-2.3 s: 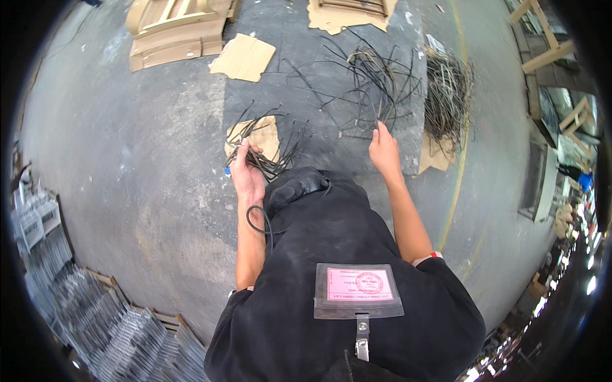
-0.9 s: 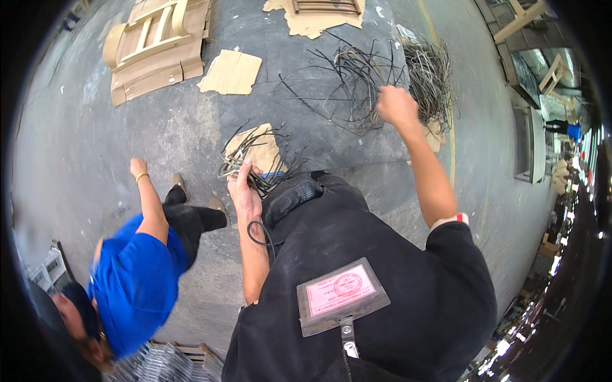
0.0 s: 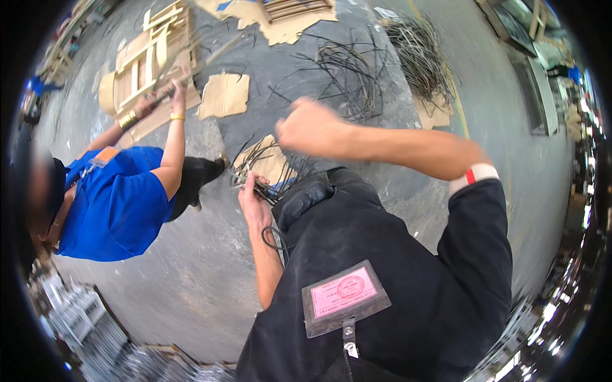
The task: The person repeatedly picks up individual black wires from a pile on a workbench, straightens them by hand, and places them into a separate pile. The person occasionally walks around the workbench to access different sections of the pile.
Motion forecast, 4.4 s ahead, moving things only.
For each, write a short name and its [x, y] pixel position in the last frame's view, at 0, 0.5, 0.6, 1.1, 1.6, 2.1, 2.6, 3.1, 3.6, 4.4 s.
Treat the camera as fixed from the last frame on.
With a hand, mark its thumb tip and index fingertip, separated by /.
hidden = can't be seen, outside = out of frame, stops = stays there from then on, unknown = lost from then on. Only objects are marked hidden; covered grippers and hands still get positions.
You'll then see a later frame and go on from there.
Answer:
bundle of bent black wires: [260, 178] [254, 185] [251, 179] [257, 188] [254, 190] [255, 184] [247, 188] [245, 193] [254, 183] [267, 168]
long black wire: [285, 98] [285, 98] [285, 98] [285, 98] [285, 98] [285, 98] [285, 98] [285, 98] [303, 105] [303, 123]
left hand: [245, 175]/[254, 175] [236, 200]/[243, 192] [231, 202]/[238, 193] [240, 203]/[247, 200] [233, 203]/[241, 202] [257, 195]/[251, 188] [226, 210]/[226, 206] [206, 215]/[226, 202] [238, 199]/[238, 202] [222, 196]/[237, 182]
right hand: [295, 135]/[291, 131] [265, 199]/[264, 197] [259, 209]/[256, 209] [256, 125]/[262, 126] [274, 133]/[258, 146] [247, 151]/[239, 145] [288, 127]/[272, 124] [232, 185]/[228, 185] [323, 111]/[324, 106] [238, 191]/[234, 183]

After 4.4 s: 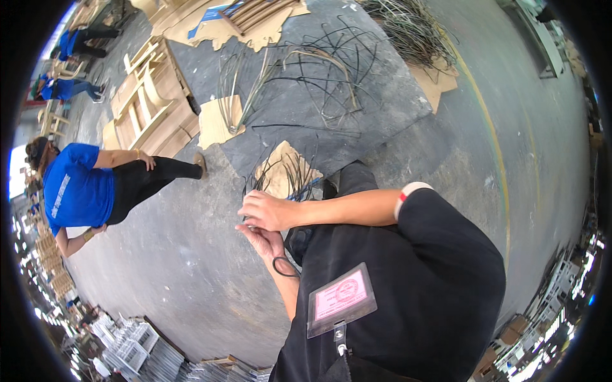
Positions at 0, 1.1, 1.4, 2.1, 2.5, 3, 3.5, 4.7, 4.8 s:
bundle of bent black wires: [273, 191] [266, 213] [263, 214] [277, 205] [277, 206] [277, 202] [288, 194] [307, 190] [308, 186]
left hand: [237, 227]/[249, 209] [262, 224]/[262, 225] [258, 224]/[261, 222] [255, 228]/[262, 226] [255, 227]/[260, 227] [256, 216]/[261, 209] [265, 215]/[271, 215] [277, 218]/[284, 220] [280, 216]/[286, 217]
right hand: [248, 222]/[243, 214] [284, 187]/[289, 181] [273, 206]/[269, 199] [294, 252]/[289, 247] [348, 148]/[341, 135] [264, 210]/[255, 197] [304, 137]/[297, 127] [402, 87]/[414, 81] [404, 81]/[414, 74]

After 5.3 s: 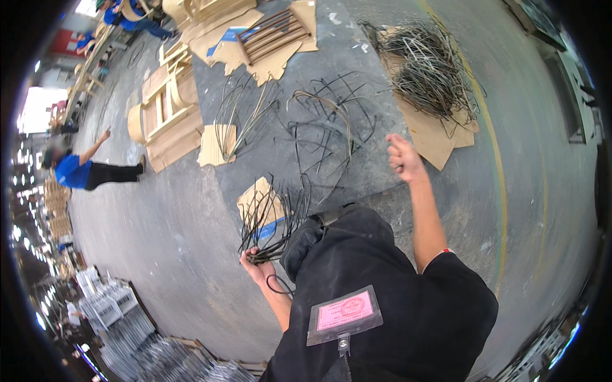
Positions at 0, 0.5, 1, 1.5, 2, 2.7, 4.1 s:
bundle of bent black wires: [270, 231] [265, 236] [265, 235] [266, 233] [265, 232] [233, 224] [235, 230]
bunch of tan, grey and black wires: [333, 107] [333, 107] [333, 107] [333, 107] [333, 107] [333, 107] [333, 120]
thin green wire: [349, 109] [346, 95] hidden hidden hidden hidden hidden
bent black wire: hidden hidden hidden hidden [354, 137] [242, 197] hidden
left hand: [241, 253]/[246, 253] [244, 252]/[249, 252] [246, 249]/[252, 249] [246, 248]/[252, 248] [246, 250]/[251, 249] [226, 232]/[231, 226] [210, 240]/[212, 242]
right hand: [390, 137]/[390, 140] [388, 100]/[387, 102] [395, 129]/[396, 122] [390, 119]/[385, 122] [391, 113]/[390, 112] [261, 174]/[258, 173] [340, 157]/[348, 151]

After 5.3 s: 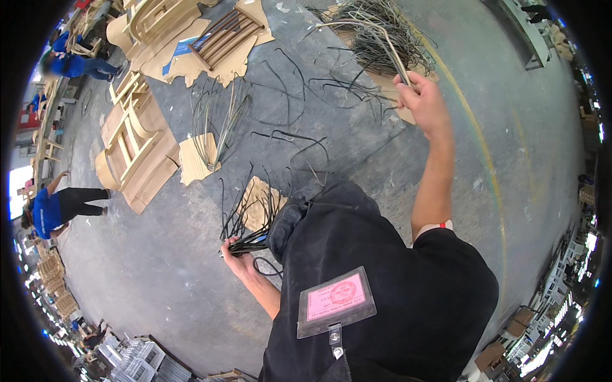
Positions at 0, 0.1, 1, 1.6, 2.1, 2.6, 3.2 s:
bundle of bent black wires: [249, 224] [250, 224] [255, 230] [250, 232] [246, 228] [241, 238] [224, 265]
bunch of tan, grey and black wires: [384, 40] [381, 37] [393, 56] [432, 34] [366, 42] outside hidden
left hand: [225, 241]/[227, 241] [226, 241]/[228, 240] [230, 243]/[232, 241] [226, 243]/[228, 241] [228, 241]/[229, 239] [225, 248]/[226, 243] [223, 268]/[222, 265]
right hand: [398, 85]/[395, 86] [393, 86]/[391, 85] [414, 76]/[410, 76] [440, 34]/[441, 28] [377, 57]/[371, 49] [324, 10]/outside [223, 229]/[220, 238]

